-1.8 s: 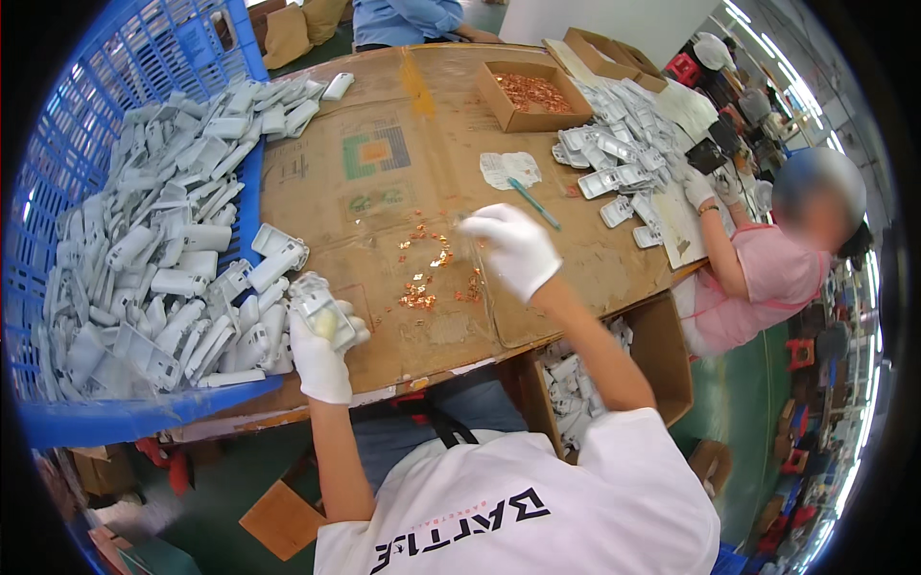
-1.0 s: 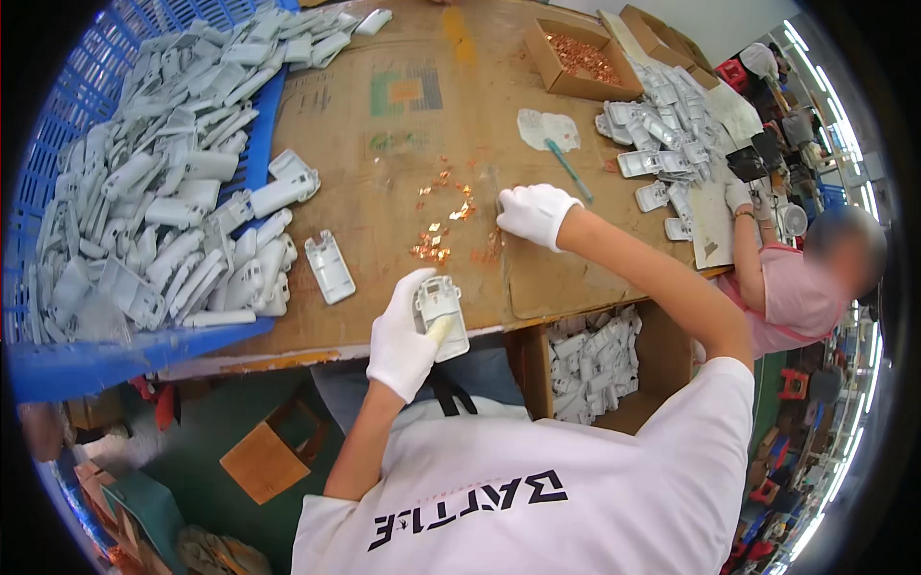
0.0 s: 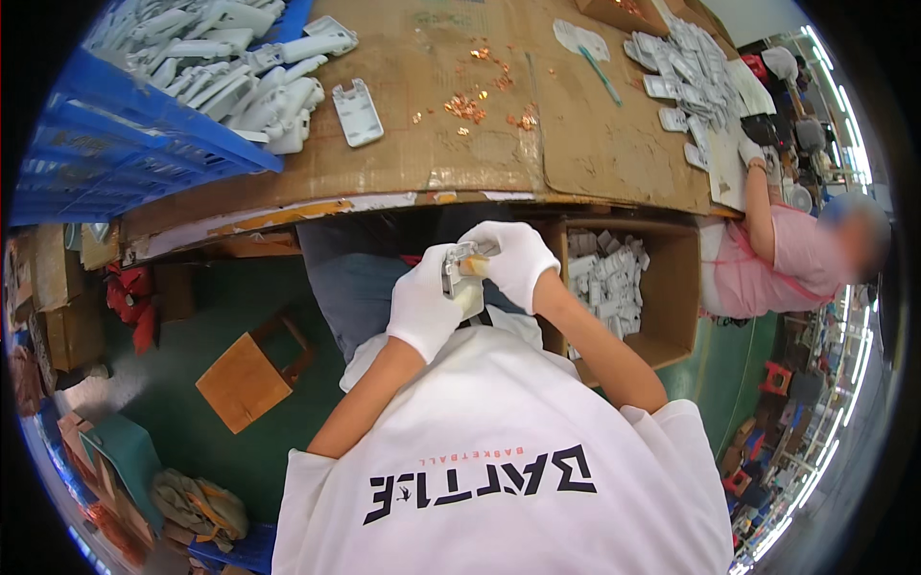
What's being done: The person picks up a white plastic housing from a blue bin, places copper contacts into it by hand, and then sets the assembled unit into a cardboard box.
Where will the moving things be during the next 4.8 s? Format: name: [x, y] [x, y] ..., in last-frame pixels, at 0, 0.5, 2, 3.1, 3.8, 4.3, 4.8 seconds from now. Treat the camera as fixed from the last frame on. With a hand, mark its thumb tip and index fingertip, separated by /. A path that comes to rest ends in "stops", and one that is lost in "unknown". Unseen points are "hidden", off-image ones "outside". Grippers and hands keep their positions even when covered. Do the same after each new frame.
white plastic housing: [465, 276] [472, 310] hidden hidden hidden hidden hidden
white plastic housing: [315, 47] [315, 47] [327, 28] [448, 204] [445, 224] [436, 219] [427, 171]
left hand: [473, 279]/[459, 255] [463, 307]/[463, 292] [326, 33]/[322, 28] [448, 198]/[431, 150] [446, 230]/[438, 180] [436, 222]/[424, 176] [438, 179]/[411, 140]
right hand: [466, 268]/[463, 249] [475, 306]/[479, 295] [510, 95]/[504, 86] [505, 95]/[502, 92] [500, 98]/[496, 92] [492, 110]/[491, 97] [442, 150]/[436, 137]

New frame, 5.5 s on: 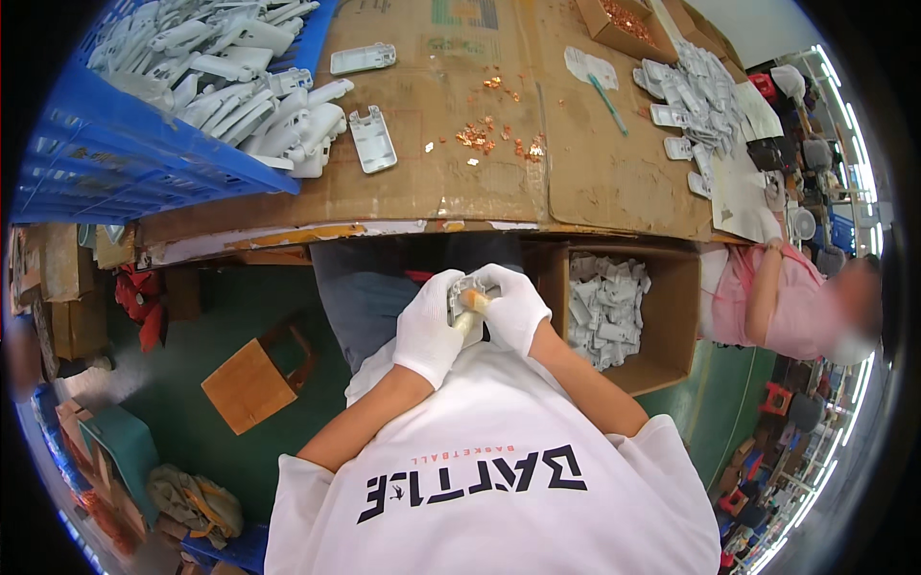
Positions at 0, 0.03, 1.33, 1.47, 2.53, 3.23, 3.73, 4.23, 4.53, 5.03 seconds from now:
white plastic housing: [465, 302] [465, 307] [440, 318] [432, 323] [453, 281] [675, 87] hidden hidden hidden hidden
white plastic housing: [363, 59] [363, 59] [363, 59] [363, 59] [363, 59] [377, 68] [415, 77] [442, 125] [445, 138] [455, 146]
left hand: [468, 310]/[459, 276] [468, 314]/[460, 282] [437, 314]/[439, 308] [430, 317]/[432, 311] [458, 273]/[459, 261] [375, 91]/[372, 73] [397, 76]/[395, 77] [431, 138]/[426, 83] [437, 154]/[431, 105] [450, 155]/[435, 119]
right hand: [464, 296]/[468, 288] [466, 301]/[469, 293] [450, 323]/[450, 314] [439, 333]/[439, 321] [467, 298]/[470, 284] [647, 92]/[652, 76] [544, 158]/[548, 144] [497, 113]/[498, 110] [506, 114]/[501, 110] [498, 114]/[497, 103]

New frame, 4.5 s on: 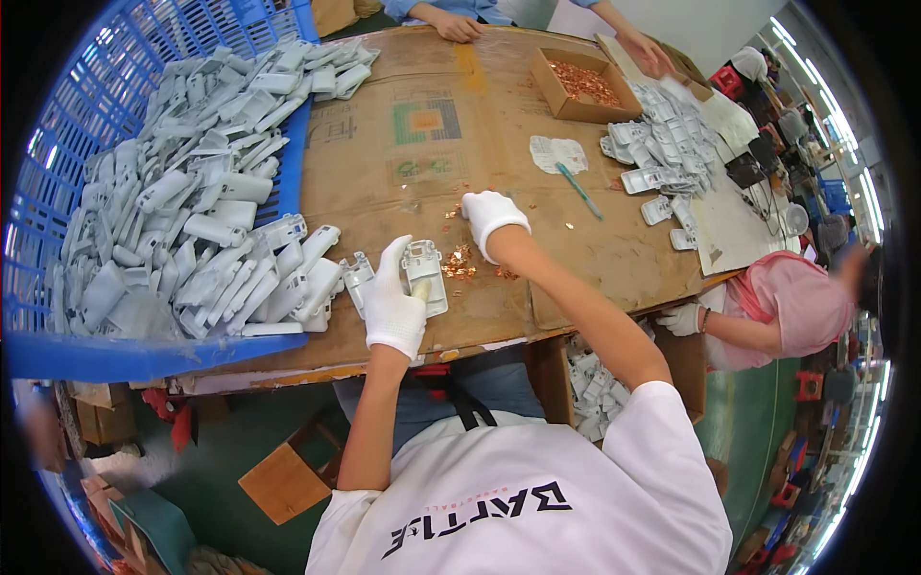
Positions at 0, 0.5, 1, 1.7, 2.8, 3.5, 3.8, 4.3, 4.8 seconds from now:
white plastic housing: [424, 277] [433, 286] [443, 300] [493, 419] [483, 415] [546, 306] [664, 134] hidden hidden
white plastic housing: [319, 243] [319, 243] [319, 243] [319, 243] [319, 243] [319, 243] [310, 242] [331, 203] [418, 286]
left hand: [421, 285]/[408, 239] [433, 285]/[413, 253] [445, 297]/[434, 276] [479, 414]/[483, 405] [481, 425]/[489, 398] [494, 347]/[486, 305] [318, 240]/[305, 229] [331, 214]/[318, 195] [427, 280]/[412, 240]
right hand: [481, 221]/[476, 216] [472, 232]/[469, 219] [451, 281]/[457, 268] [497, 416]/[498, 410] [502, 428]/[486, 411] [571, 304]/[561, 290] [649, 140]/[652, 129] [491, 193]/[488, 184] [496, 184]/[494, 178]

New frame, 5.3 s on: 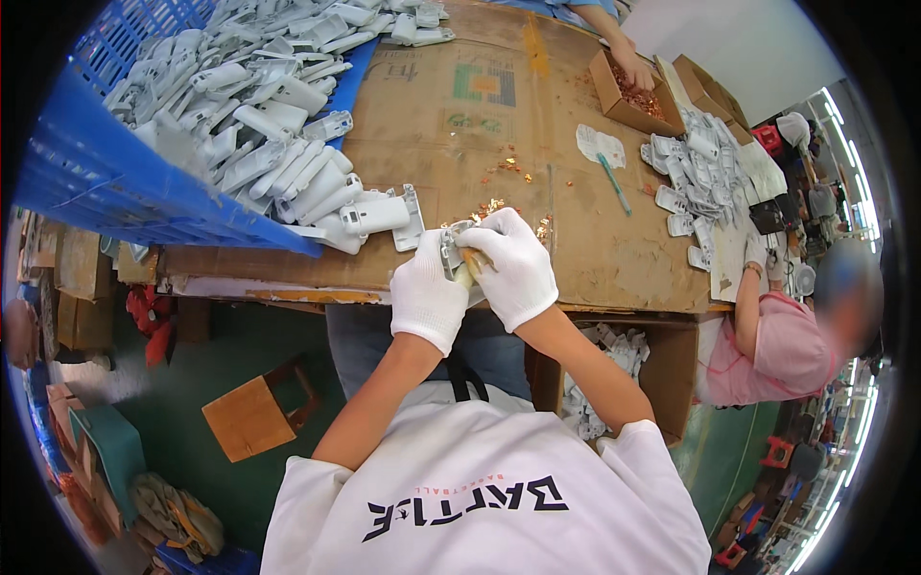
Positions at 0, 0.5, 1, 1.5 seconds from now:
white plastic housing: [456, 252] [479, 350] [479, 390] [480, 386]
left hand: [467, 264]/[453, 240] [480, 352]/[470, 333] [461, 392]/[469, 374] [464, 370]/[469, 355]
right hand: [473, 256]/[468, 244] [474, 344]/[472, 333] [476, 390]/[483, 386] [481, 374]/[482, 363]

